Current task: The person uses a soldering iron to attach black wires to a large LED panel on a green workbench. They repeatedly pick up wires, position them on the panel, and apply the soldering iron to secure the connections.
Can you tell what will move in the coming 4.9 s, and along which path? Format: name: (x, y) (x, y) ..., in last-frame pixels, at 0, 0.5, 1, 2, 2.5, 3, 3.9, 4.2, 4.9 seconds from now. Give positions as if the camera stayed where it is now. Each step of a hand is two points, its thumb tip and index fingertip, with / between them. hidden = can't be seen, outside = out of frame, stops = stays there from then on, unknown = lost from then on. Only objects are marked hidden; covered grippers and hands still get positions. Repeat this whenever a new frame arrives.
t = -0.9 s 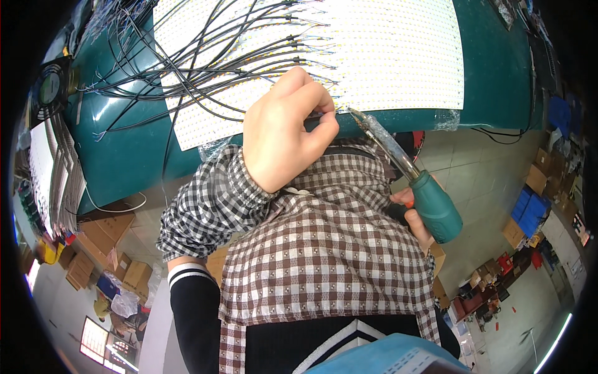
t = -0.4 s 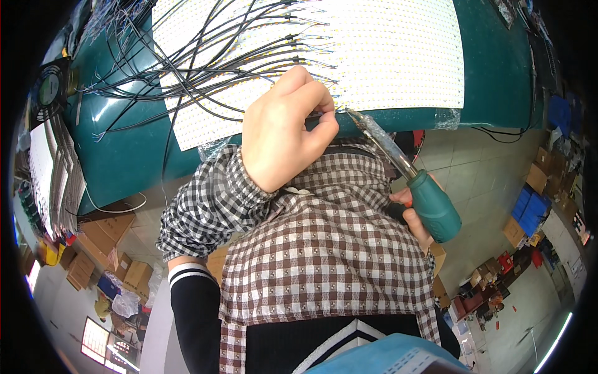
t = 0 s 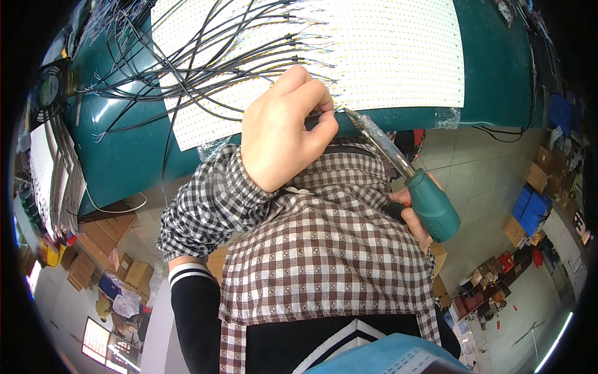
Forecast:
green soldering gun: (420, 185) (425, 184) (455, 171) (515, 105) (497, 119) (500, 117) (498, 115) (497, 114) (511, 112)
white LED panel: (318, 50) (318, 50) (318, 50) (318, 50) (318, 50) (318, 50) (318, 50) (318, 50) (156, 57)
small bunch of black wires: (210, 66) (210, 66) (210, 66) (210, 66) (210, 66) (204, 113) (200, 99) (199, 96) (49, 109)
left hand: (325, 113)/(323, 109) (325, 113)/(322, 110) (325, 114)/(322, 109) (163, 93)/(140, 53) (120, 49)/(105, 72) (169, 95)/(149, 62) (171, 135)/(164, 128) (184, 127)/(174, 128) unknown
right hand: (394, 215)/(414, 170) (399, 216)/(416, 169) (448, 199)/(441, 154) (521, 119)/(501, 90) (501, 130)/(483, 106) (507, 134)/(487, 102) (501, 132)/(482, 100) (502, 132)/(481, 96) (515, 130)/(498, 89)

